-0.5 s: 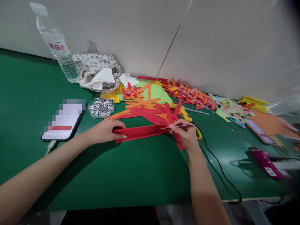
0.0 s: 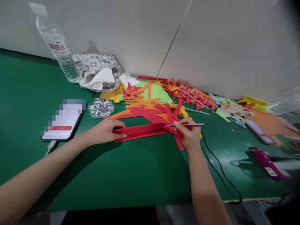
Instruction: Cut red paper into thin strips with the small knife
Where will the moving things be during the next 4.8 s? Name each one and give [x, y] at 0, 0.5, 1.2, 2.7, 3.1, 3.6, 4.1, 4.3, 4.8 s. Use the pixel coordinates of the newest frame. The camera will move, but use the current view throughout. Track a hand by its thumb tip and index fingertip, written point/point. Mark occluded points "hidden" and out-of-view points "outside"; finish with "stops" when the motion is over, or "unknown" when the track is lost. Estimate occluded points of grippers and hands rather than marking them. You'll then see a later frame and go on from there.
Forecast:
small craft knife: [185, 125] [173, 126] [155, 138] [157, 133] [165, 130] [174, 130] [155, 129] [157, 131] [172, 127]
folded red paper sheet: [142, 131] [146, 127] [131, 166] [126, 168] [132, 160] [142, 148] [143, 151] [144, 150] [153, 128]
thin red paper strip: hidden hidden [140, 166] [141, 159] [145, 153] [156, 136] hidden hidden hidden
left hand: [127, 134]/[123, 134] [135, 137]/[132, 135] [138, 140]/[139, 133] [136, 134]/[136, 135] [134, 130]/[133, 131] [131, 130]/[122, 136] [133, 139]/[130, 137] [135, 140]/[133, 134] [139, 152]/[137, 139]
right hand: [175, 122]/[178, 125] [158, 120]/[170, 126] [138, 142]/[153, 139] [141, 133]/[155, 139] [148, 127]/[162, 134] [163, 119]/[172, 127] [140, 134]/[153, 133] [142, 133]/[153, 135] [158, 121]/[167, 130]

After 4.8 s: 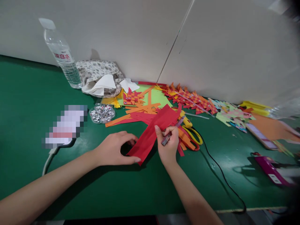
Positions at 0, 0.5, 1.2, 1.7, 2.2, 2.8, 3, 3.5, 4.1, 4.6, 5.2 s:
small craft knife: [171, 133] [196, 133] [175, 139] [164, 140] [159, 136] [156, 136] [156, 136] [151, 136] [160, 134] [152, 136] [152, 136]
folded red paper sheet: [152, 134] [146, 132] [145, 142] [146, 135] [142, 140] [142, 138] stops
left hand: [138, 158]/[137, 145] [126, 129]/[128, 128] [130, 147]/[134, 134] [130, 137]/[129, 130] [127, 145]/[132, 132] [128, 142]/[131, 130] [126, 141]/[131, 131] [126, 140]/[131, 133] [126, 140]/[130, 136] [124, 139]/[122, 140] [123, 140]/[122, 141]
right hand: [157, 127]/[166, 136] [179, 123]/[189, 129] [177, 134]/[162, 131] [156, 135]/[150, 140] [150, 132]/[151, 138] [144, 134]/[148, 139] [144, 133]/[147, 139] [139, 135]/[142, 139] [148, 131]/[152, 136] [140, 134]/[144, 139] [139, 134]/[144, 139]

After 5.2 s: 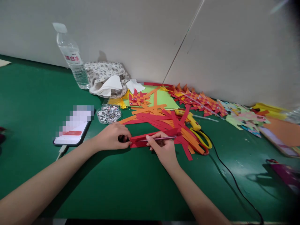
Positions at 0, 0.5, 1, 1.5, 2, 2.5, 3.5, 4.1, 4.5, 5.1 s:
small craft knife: [159, 139] [158, 138] [166, 137] [157, 139] [160, 140] [160, 139] [157, 140] [158, 141] [155, 140] [156, 140]
right hand: [147, 136]/[151, 141] [146, 137]/[150, 141] [154, 134]/[159, 141] [144, 137]/[148, 142] [147, 137]/[151, 143] [147, 137]/[152, 144] [144, 138]/[149, 143] stops

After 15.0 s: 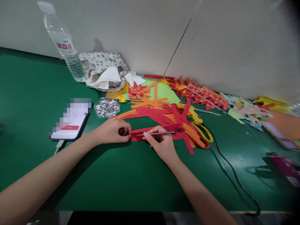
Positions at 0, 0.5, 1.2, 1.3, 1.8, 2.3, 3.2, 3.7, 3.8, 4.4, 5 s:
small craft knife: [157, 133] [156, 133] [156, 133] [155, 133] [155, 133] [156, 134] [155, 135] [155, 136] [154, 136] [154, 138] [150, 154]
folded red paper sheet: [149, 131] [148, 130] [151, 122] stops
right hand: [145, 133]/[149, 136] [144, 133]/[148, 137] [144, 134]/[147, 136] [143, 134]/[147, 137] [144, 133]/[147, 136] [144, 134]/[147, 137] [144, 135]/[147, 138] [143, 136]/[147, 139] [143, 136]/[147, 139] [143, 137]/[147, 140] [139, 149]/[138, 150]

